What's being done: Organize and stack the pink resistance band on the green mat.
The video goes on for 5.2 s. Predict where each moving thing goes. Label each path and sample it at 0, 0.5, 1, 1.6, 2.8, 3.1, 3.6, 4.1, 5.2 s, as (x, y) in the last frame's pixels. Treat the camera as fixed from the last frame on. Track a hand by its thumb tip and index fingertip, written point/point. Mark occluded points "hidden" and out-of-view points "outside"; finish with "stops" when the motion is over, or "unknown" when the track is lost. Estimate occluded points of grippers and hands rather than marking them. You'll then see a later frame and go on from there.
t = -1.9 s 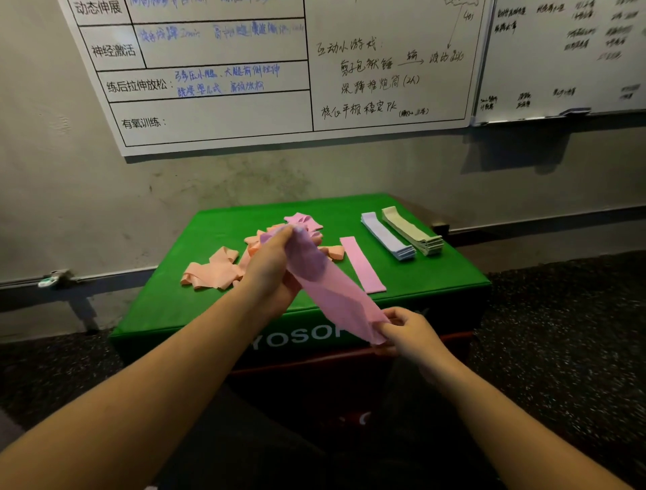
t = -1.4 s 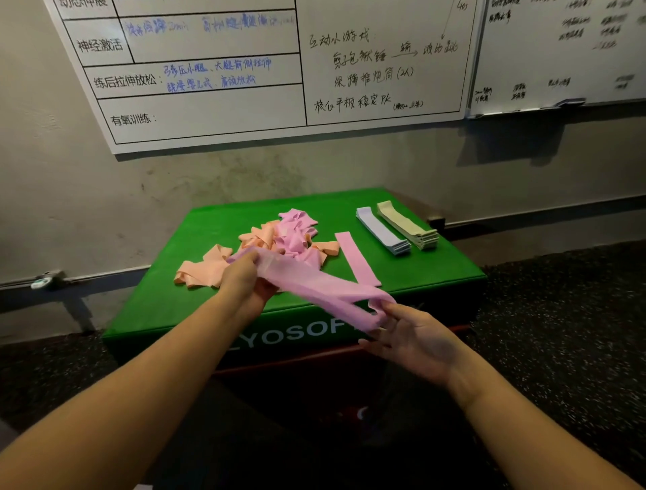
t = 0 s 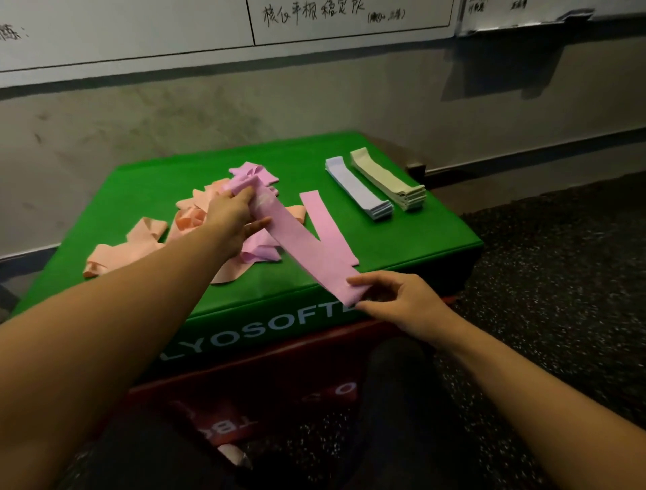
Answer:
pink resistance band: (301, 245) (326, 219) (327, 229) (325, 236) (316, 210) stops
pink resistance band: (259, 242) (259, 242) (259, 242) (259, 242) (259, 242) (277, 236) (264, 228) (276, 226) (290, 272)
left hand: (255, 186)/(258, 184) (298, 173)/(296, 174) (317, 183)/(313, 183) (315, 189)/(309, 189) (266, 228)/(285, 213) (273, 216)/(283, 214) (259, 213)/(270, 218) (252, 217)/(259, 231) (260, 217)/(256, 220)
right hand: (357, 308)/(349, 284) (356, 257)/(357, 253) (346, 256)/(343, 252) (346, 264)/(341, 259) (283, 231)/(280, 220) (280, 245)/(283, 239) (278, 218)/(286, 222) (297, 197)/(294, 191) (292, 199)/(292, 199)

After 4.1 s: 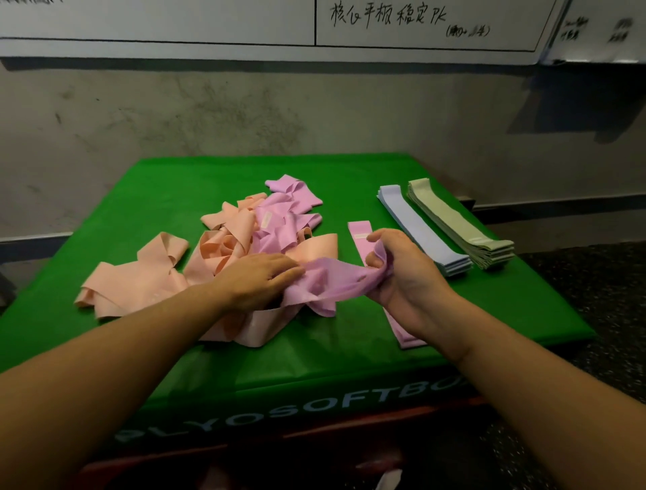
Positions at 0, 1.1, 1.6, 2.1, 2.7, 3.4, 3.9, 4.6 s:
pink resistance band: (333, 280) (390, 414) outside outside outside outside outside outside
left hand: (304, 264)/(302, 273) (363, 320)/(362, 332) (330, 361)/(349, 386) (425, 482)/outside outside outside outside unknown
right hand: (371, 248)/(369, 241) (431, 304)/(420, 296) outside/(411, 485) (541, 485)/outside outside outside outside unknown

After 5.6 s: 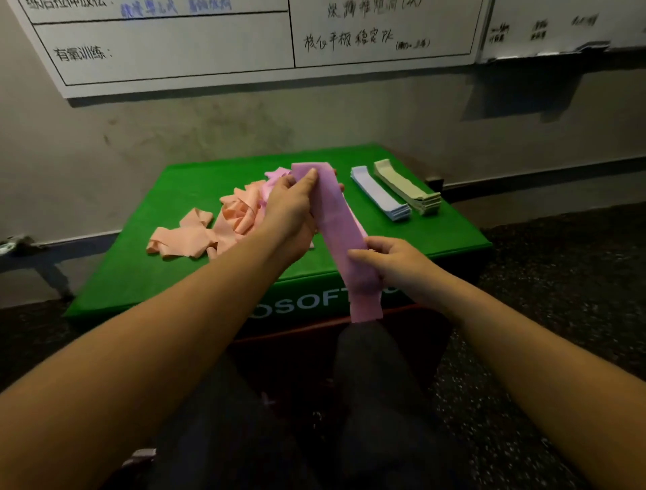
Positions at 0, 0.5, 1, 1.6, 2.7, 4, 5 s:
pink resistance band: (343, 240) (344, 219) (350, 203) (355, 213) (355, 214) (326, 182) (326, 182)
pink resistance band: hidden (299, 239) (299, 239) (299, 239) (299, 239) (302, 231) (320, 210)
left hand: (315, 174)/(318, 173) (311, 176)/(308, 173) (324, 179)/(323, 177) (339, 192)/(334, 188) (338, 188)/(334, 185) (294, 211)/(304, 219) (279, 227)/(283, 220)
right hand: (349, 255)/(344, 252) (372, 268)/(374, 246) (376, 255)/(362, 241) (369, 247)/(364, 245) (366, 246)/(363, 240) (309, 232)/(318, 229) (320, 190)/(319, 202)

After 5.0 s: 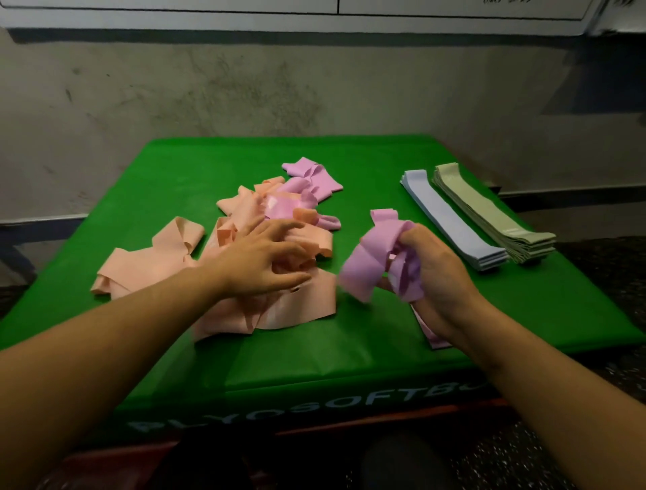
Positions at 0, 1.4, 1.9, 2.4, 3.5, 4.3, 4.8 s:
pink resistance band: (382, 260) (387, 320) (331, 334) (342, 323) (392, 351) (412, 355) (444, 364)
left hand: (308, 276)/(312, 256) (327, 279)/(326, 270) (380, 208)/(382, 220) (347, 211)/(353, 205) (368, 272)/(412, 252) (385, 300)/(406, 284) (437, 310)/(454, 289)
right hand: (390, 230)/(379, 242) (464, 296)/(441, 316) (372, 302)/(400, 259) (364, 266)/(381, 243) (422, 282)/(421, 248) (433, 278)/(440, 268) (434, 279)/(441, 243)

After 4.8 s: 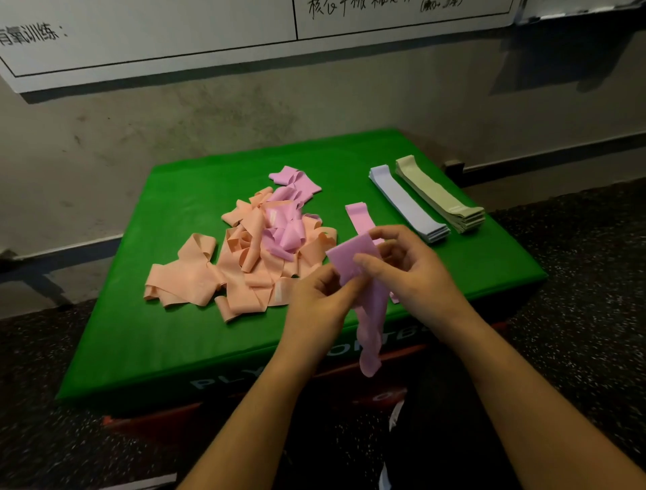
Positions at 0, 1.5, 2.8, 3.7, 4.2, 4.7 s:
pink resistance band: (368, 301) (320, 285) (340, 301) (350, 262) (375, 239) (381, 244)
left hand: (364, 274)/(371, 262) (271, 249)/(272, 241) (286, 261)/(279, 244) (307, 227)/(308, 218) (350, 208)/(351, 201) (358, 211)/(358, 208)
right hand: (354, 259)/(361, 239) (370, 311)/(374, 304) (383, 315)/(399, 313) (416, 326)/(403, 303) (412, 279)/(406, 274) (413, 267)/(403, 261)

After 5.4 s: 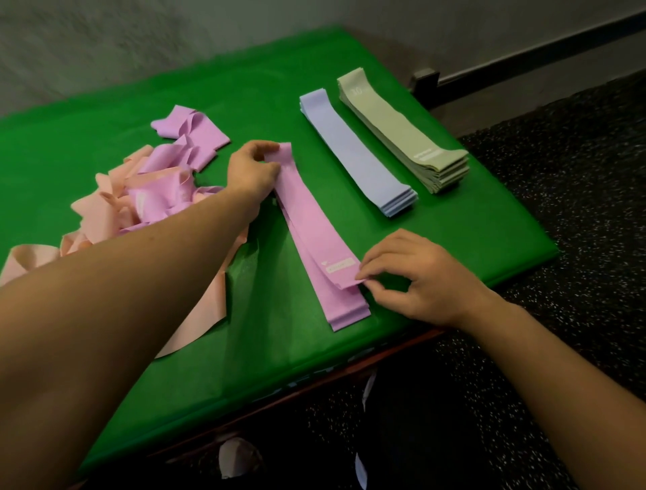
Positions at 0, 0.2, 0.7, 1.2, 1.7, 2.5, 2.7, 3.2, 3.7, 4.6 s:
pink resistance band: (312, 220) (308, 232) (311, 235) (269, 203) stops
pink resistance band: (161, 199) (161, 199) (161, 199) (161, 199) (169, 238) (169, 256) (165, 276) (157, 347) (143, 386) outside
left hand: (274, 167)/(274, 146) (281, 169)/(282, 151) (270, 157)/(271, 145) (148, 253)/(147, 243) (146, 272)/(134, 242) (146, 276)/(140, 243) (105, 273)/(140, 261) (104, 327)/(100, 345) (23, 408)/(44, 422) outside
right hand: (366, 281)/(360, 275) (354, 293)/(345, 287) (349, 297)/(345, 292) (254, 256)/(239, 249) (177, 246)/(165, 227) (163, 219)/(141, 223) (130, 253)/(135, 244) (61, 293)/(104, 268) (163, 335)/(189, 337) outside

